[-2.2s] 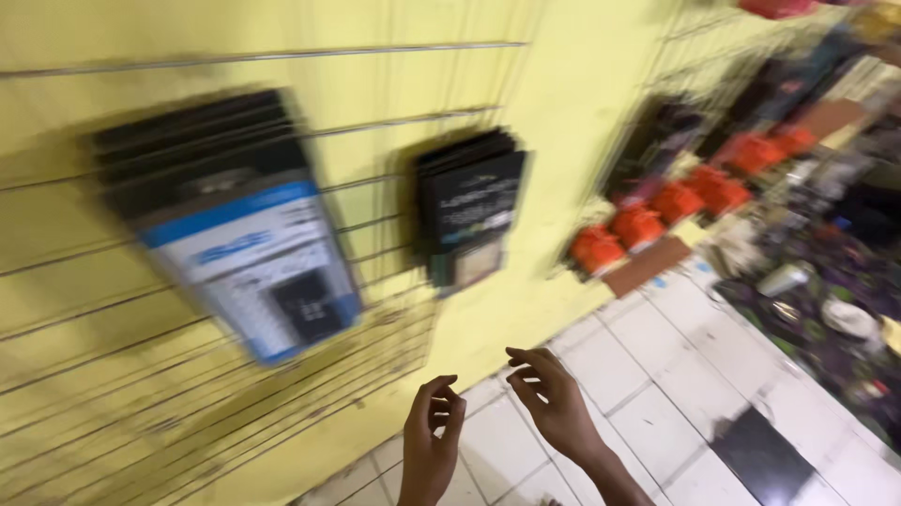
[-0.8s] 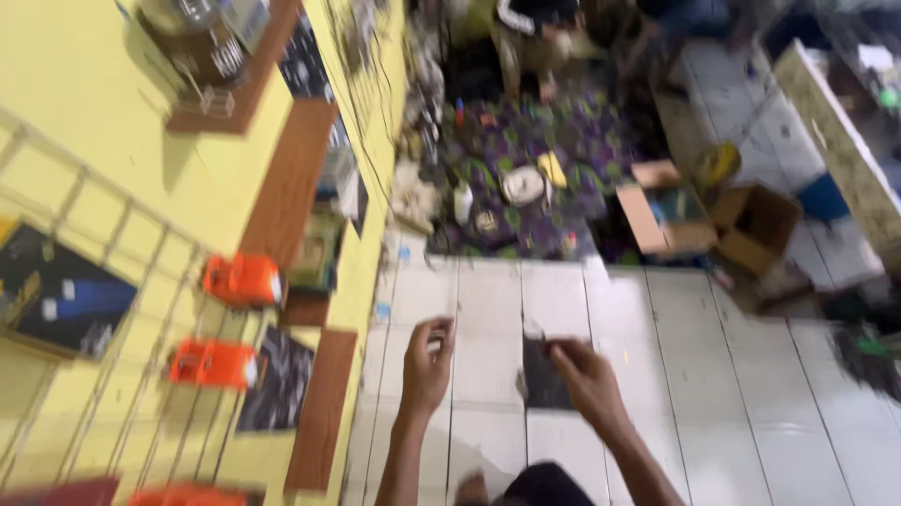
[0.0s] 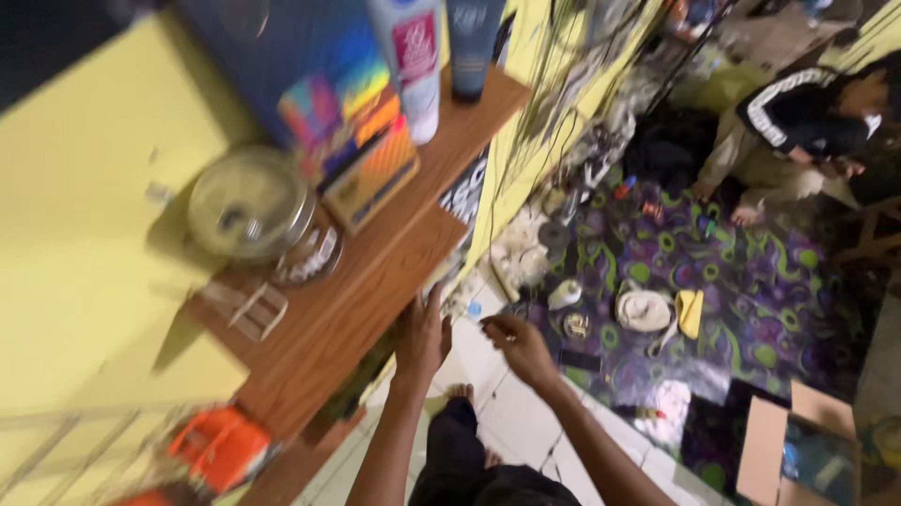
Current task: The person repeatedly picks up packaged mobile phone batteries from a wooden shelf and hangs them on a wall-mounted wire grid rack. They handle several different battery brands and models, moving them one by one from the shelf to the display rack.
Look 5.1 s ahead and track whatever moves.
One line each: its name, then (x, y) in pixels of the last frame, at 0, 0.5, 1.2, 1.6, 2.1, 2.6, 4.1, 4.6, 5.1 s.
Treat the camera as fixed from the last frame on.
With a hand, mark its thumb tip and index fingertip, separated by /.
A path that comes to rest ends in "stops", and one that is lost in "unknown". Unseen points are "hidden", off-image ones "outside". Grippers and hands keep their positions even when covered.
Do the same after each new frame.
Vivo battery in clear blister pack: hidden hidden (455, 262) (500, 337) outside outside hidden hidden hidden
left hand: (446, 320)/(435, 285) (425, 298)/(406, 275) (456, 307)/(452, 279) (483, 374)/(436, 365) outside outside unknown
right hand: (489, 323)/(483, 317) (478, 291)/(474, 290) (460, 282)/(456, 290) (505, 313)/(500, 326) outside outside unknown

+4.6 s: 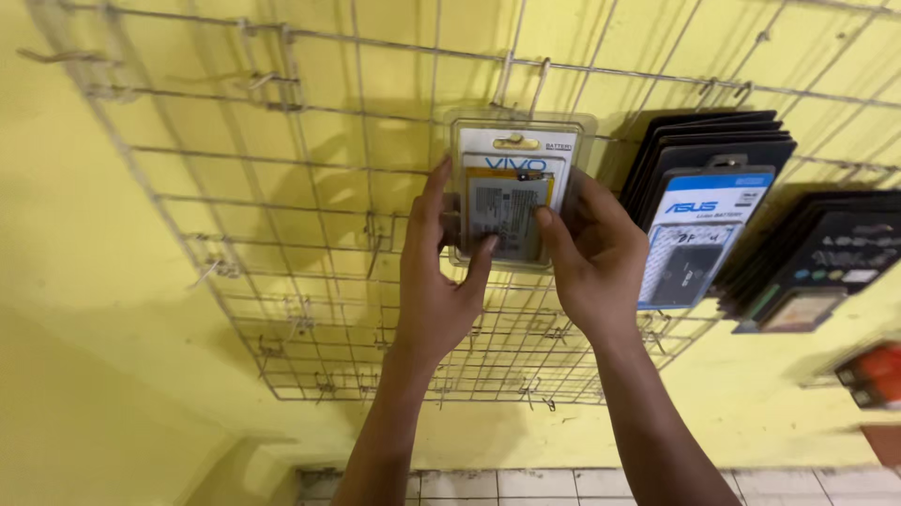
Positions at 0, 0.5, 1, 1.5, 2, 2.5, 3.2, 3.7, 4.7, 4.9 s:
Vivo battery in clear blister pack: (515, 190) (489, 152) (482, 139) stops
left hand: (494, 244)/(444, 164) (466, 195)/(416, 121) (525, 340)/(528, 313) (737, 460)/(748, 463) outside outside outside outside outside outside
right hand: (545, 215)/(561, 171) (504, 165)/(519, 130) (543, 346)/(556, 310) outside/(821, 490) outside outside outside outside outside outside

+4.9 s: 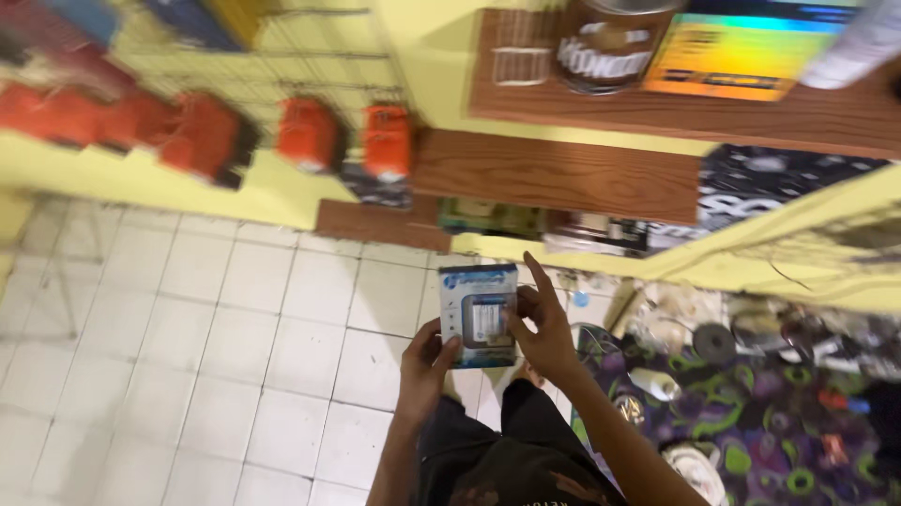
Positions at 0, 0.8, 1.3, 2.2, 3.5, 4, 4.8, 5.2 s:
blue and white Life Future battery pack: (479, 316) (100, 397) outside outside outside outside hidden hidden
left hand: (454, 340)/(451, 321) (133, 415)/(133, 390) outside outside outside outside outside outside
right hand: (506, 313)/(527, 257) (67, 394)/(43, 358) outside outside outside outside outside outside

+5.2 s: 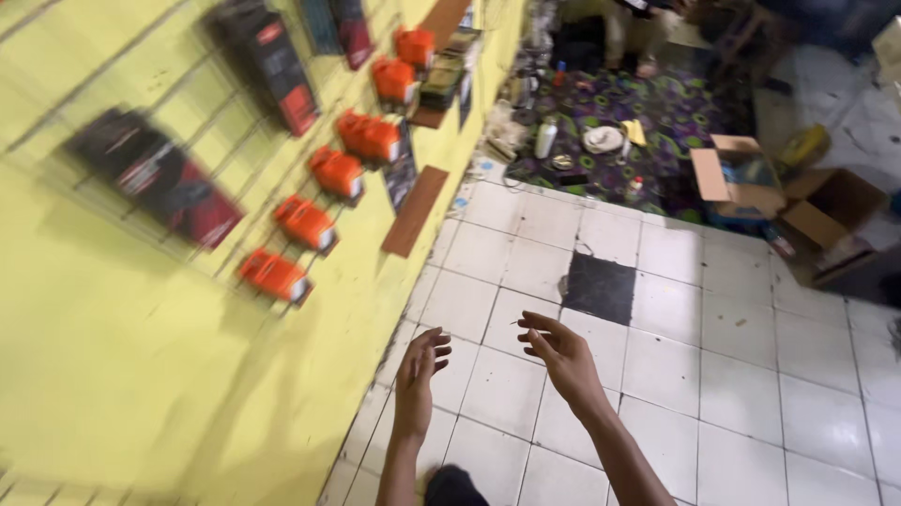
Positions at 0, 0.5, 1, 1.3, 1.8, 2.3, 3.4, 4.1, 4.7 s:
black Log-On battery pack: hidden (469, 48) (469, 48) (469, 48) (478, 61) (484, 64) (553, 150) (527, 321) outside
left hand: (427, 344)/(441, 330) (496, 196)/(502, 193) (513, 112)/(507, 106) (503, 81)/(489, 76) (483, 61)/(461, 59) (482, 63)/(469, 68) (582, 141)/(573, 147) (570, 304)/(564, 315) outside
right hand: (532, 333)/(525, 315) (575, 220)/(572, 217) (577, 109)/(572, 110) (546, 64)/(541, 67) (491, 56)/(489, 60) (486, 56)/(482, 56) (567, 121)/(553, 125) (535, 295)/(519, 303) outside

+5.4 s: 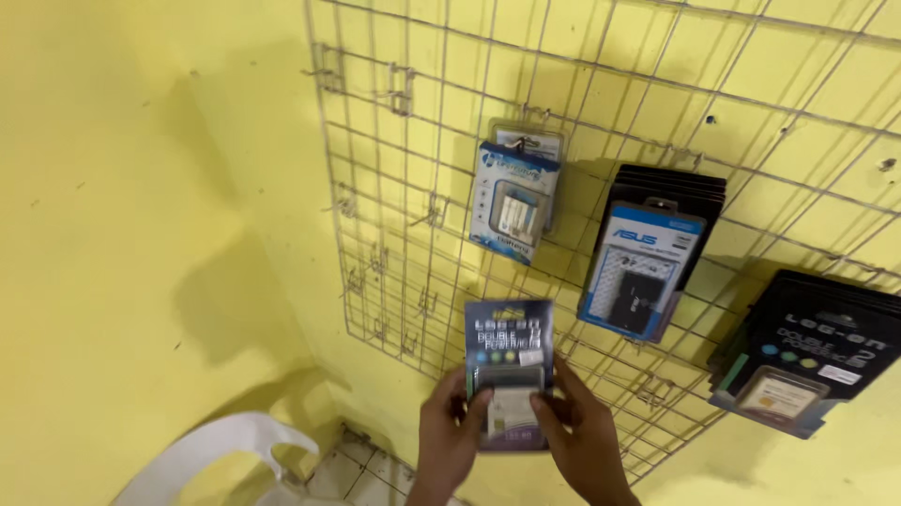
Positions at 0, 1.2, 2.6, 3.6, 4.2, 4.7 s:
black Log-On battery pack: (510, 374) (526, 209) stops
left hand: (492, 390)/(485, 364) (492, 358)/(500, 341) outside outside outside outside
right hand: (535, 400)/(555, 350) (516, 380)/(549, 344) outside outside outside outside

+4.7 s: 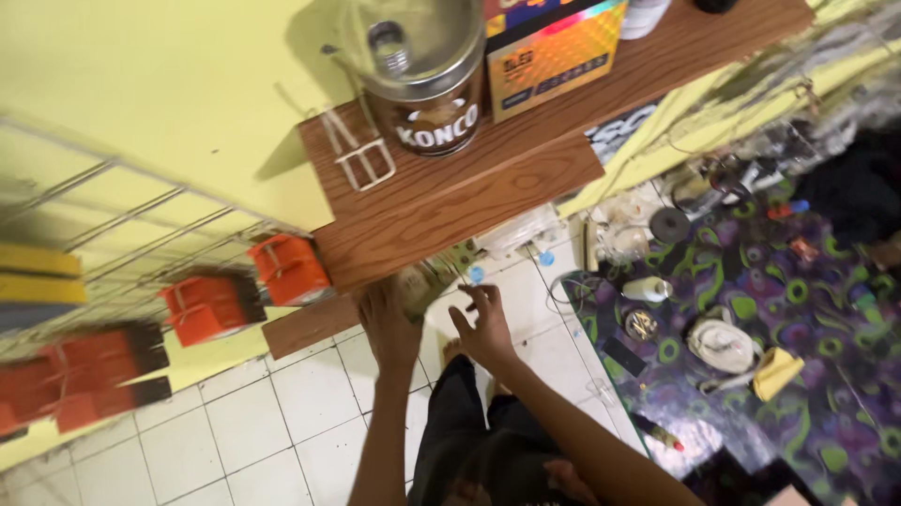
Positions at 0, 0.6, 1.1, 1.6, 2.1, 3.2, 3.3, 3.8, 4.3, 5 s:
green panda Li-ion battery pack: (427, 281) (329, 429) outside outside outside outside outside outside outside hidden
left hand: (419, 309)/(390, 275) (330, 474)/(311, 442) outside outside outside outside outside outside outside outside
right hand: (451, 310)/(460, 286) (353, 418)/(347, 398) outside outside outside outside outside outside outside outside

